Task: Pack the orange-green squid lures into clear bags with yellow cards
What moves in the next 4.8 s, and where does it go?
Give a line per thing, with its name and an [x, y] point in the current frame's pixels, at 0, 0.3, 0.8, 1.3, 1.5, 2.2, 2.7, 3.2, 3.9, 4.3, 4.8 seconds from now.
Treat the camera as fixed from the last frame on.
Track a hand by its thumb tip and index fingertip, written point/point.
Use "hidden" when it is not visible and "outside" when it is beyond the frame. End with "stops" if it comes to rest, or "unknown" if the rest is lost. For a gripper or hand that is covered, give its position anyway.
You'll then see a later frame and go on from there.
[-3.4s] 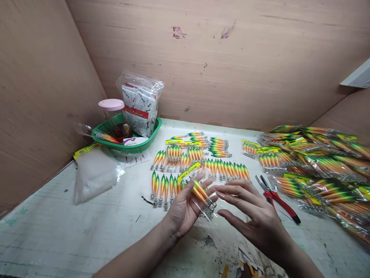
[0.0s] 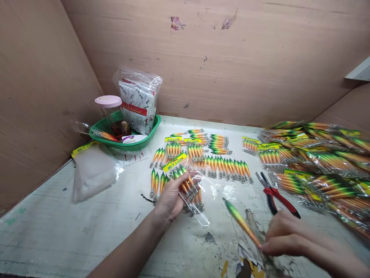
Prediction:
clear lure bag with yellow card: [186, 184] [188, 183] [187, 183] [180, 180] [182, 181] [187, 183] [189, 184] [193, 186] [216, 142] [214, 150] [214, 150]
clear lure bag with yellow card: [95, 170] [95, 170] [95, 170] [95, 170] [95, 170] [95, 170] [95, 170] [95, 170] [95, 170] [92, 171] [77, 148]
orange-green squid lure: [242, 222] [199, 183] [197, 176] [186, 172] [187, 174] hidden hidden hidden hidden hidden hidden
orange-green squid lure: [199, 196] [199, 196] [199, 196] [199, 196] [199, 196] [209, 194] [202, 182] [203, 181] hidden hidden hidden
left hand: [190, 174]/[190, 170] [192, 177]/[197, 174] [192, 177]/[198, 176] [185, 170]/[185, 166] [188, 173]/[188, 169] [196, 178]/[194, 175] [199, 180]/[195, 178] [204, 184]/[200, 178] [113, 160]/[83, 165] [93, 167]/[76, 173] [113, 158]/[108, 156]
right hand: [267, 261]/[261, 249] [216, 205]/[206, 198] [214, 199]/[203, 191] [209, 213]/[205, 210] [210, 213]/[205, 212] [226, 216]/[218, 212] [222, 202]/[218, 207] [220, 203]/[209, 199] [228, 141]/[223, 144] [229, 168]/[225, 167] [202, 211]/[197, 207]

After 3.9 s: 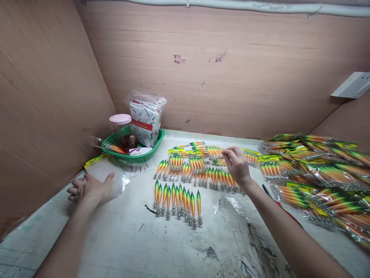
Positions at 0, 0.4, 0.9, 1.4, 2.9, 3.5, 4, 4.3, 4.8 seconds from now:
clear lure bag with yellow card: [106, 176] [105, 181] [103, 163] [177, 171] [171, 177] [171, 182] [184, 187] [183, 190] [181, 192]
orange-green squid lure: [199, 204] [199, 204] [199, 203] [207, 218] [175, 177] [175, 182] [186, 189] [186, 189] [184, 199]
orange-green squid lure: [193, 205] [193, 205] [193, 205] [193, 205] [193, 205] [228, 205] [195, 189] [190, 186] [187, 196]
left hand: [121, 172]/[94, 176] [103, 178]/[88, 183] [122, 170]/[119, 168] [189, 185]/[184, 178] [178, 180]/[185, 174] [180, 183]/[184, 181] [193, 193]/[201, 192] [193, 193]/[196, 182] [182, 185]/[189, 179]
right hand: [225, 154]/[221, 156] [228, 180]/[224, 179] [203, 223]/[198, 219] [223, 257]/[220, 246] [199, 225]/[195, 223] [250, 242]/[245, 227] [216, 210]/[205, 203] [215, 204]/[204, 193] [206, 206]/[200, 204]

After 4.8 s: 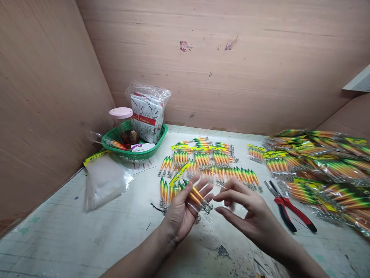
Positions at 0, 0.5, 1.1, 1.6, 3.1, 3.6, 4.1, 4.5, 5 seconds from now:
clear lure bag with yellow card: [194, 190] [178, 180] [178, 182] [187, 186] [178, 183] [186, 186] [189, 187] stops
orange-green squid lure: [193, 196] [177, 182] [177, 183] hidden hidden hidden hidden hidden hidden
orange-green squid lure: [197, 193] [180, 178] [181, 179] [190, 186] hidden hidden hidden hidden hidden
orange-green squid lure: hidden hidden [213, 198] [210, 194] [182, 177] [190, 183] hidden hidden hidden
orange-green squid lure: hidden hidden hidden hidden [216, 200] [223, 223] [199, 189] [199, 186] [198, 184]
left hand: [191, 182]/[198, 176] [176, 171]/[182, 165] [178, 171]/[183, 167] [190, 180]/[196, 177] [182, 174]/[184, 168] [189, 180]/[193, 176] [194, 182]/[198, 181] [193, 183]/[198, 182] [193, 182]/[195, 182]
right hand: [221, 205]/[214, 203] [220, 191]/[219, 191] [220, 214]/[216, 213] [224, 216]/[215, 210] [220, 222]/[213, 217] [243, 260]/[233, 260] [221, 210]/[217, 206] [219, 206]/[220, 208] [216, 204]/[215, 201]

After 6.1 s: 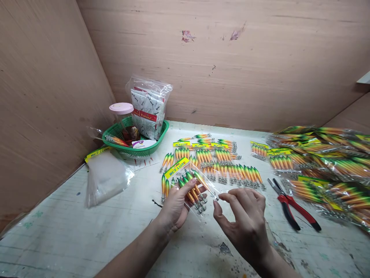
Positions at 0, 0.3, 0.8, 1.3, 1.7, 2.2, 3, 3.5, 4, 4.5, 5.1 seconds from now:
clear lure bag with yellow card: [190, 185] [188, 185] [178, 179] [184, 183] [192, 186] [192, 188] stops
orange-green squid lure: hidden hidden [196, 194] [211, 196] hidden hidden hidden hidden hidden hidden hidden
left hand: [196, 179]/[194, 177] [187, 173]/[192, 172] [181, 169]/[185, 165] [185, 172]/[188, 167] [194, 178]/[202, 178] [194, 180]/[202, 179] [200, 184]/[207, 183] [196, 183]/[201, 179] [200, 186]/[202, 181] [198, 185]/[201, 182] [198, 184]/[204, 180]
right hand: [220, 200]/[219, 201] [224, 196]/[220, 191] [206, 207]/[202, 208] [220, 202]/[219, 202] [214, 200]/[210, 195] [211, 212]/[218, 204] [219, 204]/[216, 201] [213, 213]/[209, 214] [214, 205]/[212, 211] [216, 208]/[209, 200] [221, 200]/[218, 195]

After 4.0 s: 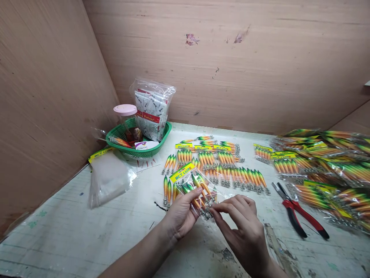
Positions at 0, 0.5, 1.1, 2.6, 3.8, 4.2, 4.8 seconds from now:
clear lure bag with yellow card: [194, 192] [194, 192] [195, 192] [193, 190] [202, 197] [209, 192] [212, 159]
orange-green squid lure: hidden hidden hidden [233, 216] [213, 192] hidden hidden
left hand: [203, 189]/[206, 183] [201, 188]/[204, 185] [201, 187]/[207, 183] [199, 184]/[202, 182] [210, 195]/[215, 198] [204, 185]/[217, 195] [116, 176]/[98, 178]
right hand: [218, 209]/[216, 215] [220, 212]/[213, 204] [225, 204]/[223, 199] [251, 244]/[239, 232] [228, 217]/[222, 217] [232, 202]/[230, 206] [226, 160]/[225, 162]

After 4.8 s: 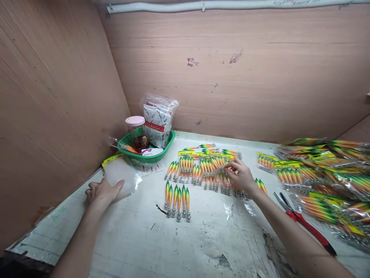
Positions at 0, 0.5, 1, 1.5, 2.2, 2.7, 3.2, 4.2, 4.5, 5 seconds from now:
clear lure bag with yellow card: [212, 166] [216, 166] [224, 182] [224, 204] [225, 214] [222, 217] [225, 217] [224, 220] [222, 218] [222, 217]
left hand: [124, 180]/[109, 181] [218, 177]/[213, 162] [220, 174]/[228, 175] [222, 195]/[224, 191] [228, 214]/[232, 212] [226, 216]/[225, 214] [230, 220]/[228, 218] [231, 222]/[228, 219] [230, 223]/[227, 222] [227, 216]/[222, 207]
right hand: [225, 168]/[224, 169] [219, 164]/[220, 164] [241, 183]/[237, 186] [256, 235]/[251, 232] [258, 235]/[257, 219] [255, 236]/[258, 230] [255, 239]/[255, 237] [251, 241]/[254, 242] stops

